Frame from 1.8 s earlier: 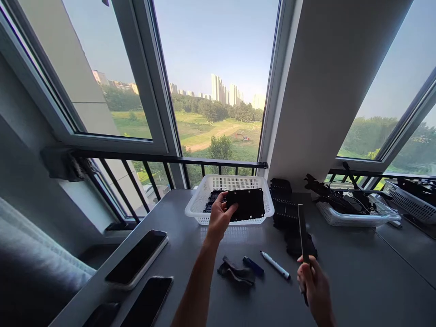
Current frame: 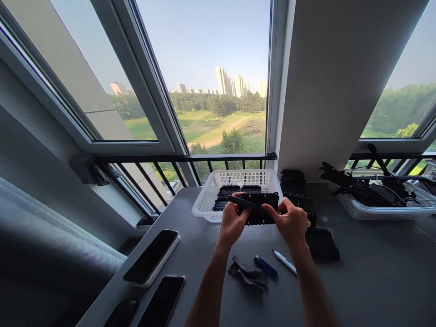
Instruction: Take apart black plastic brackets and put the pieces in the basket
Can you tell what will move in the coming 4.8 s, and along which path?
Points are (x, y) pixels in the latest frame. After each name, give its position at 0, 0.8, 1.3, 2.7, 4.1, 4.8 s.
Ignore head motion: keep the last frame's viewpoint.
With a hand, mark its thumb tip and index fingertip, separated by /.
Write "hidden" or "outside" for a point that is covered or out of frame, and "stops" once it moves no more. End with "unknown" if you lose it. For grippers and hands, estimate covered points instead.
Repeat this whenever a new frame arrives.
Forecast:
black plastic bracket plate: (258, 208) (252, 206) (250, 206) (250, 207) (262, 213) (259, 217)
flat file with black and yellow handle: (266, 210) (281, 199) (279, 199) (283, 197) (288, 188) (287, 204)
left hand: (253, 206)/(246, 196) (248, 205)/(240, 197) (245, 204)/(237, 196) (244, 206)/(236, 198) (257, 211)/(251, 201) (258, 208)/(248, 197)
right hand: (270, 206)/(282, 214) (287, 199)/(298, 211) (285, 199)/(296, 212) (289, 197)/(301, 212) (271, 202)/(282, 200) (273, 208)/(280, 210)

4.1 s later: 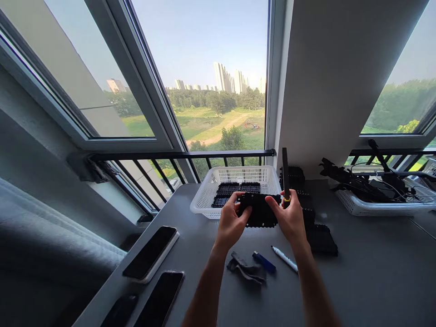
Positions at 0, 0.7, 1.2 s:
black plastic bracket plate: (259, 210) (256, 214) (253, 201)
flat file with black and yellow handle: (286, 184) (284, 201) (284, 201)
left hand: (254, 207)/(248, 197) (255, 204)/(245, 193) (235, 191)/(237, 191)
right hand: (268, 198)/(279, 196) (270, 204)/(278, 206) (273, 199)/(274, 202)

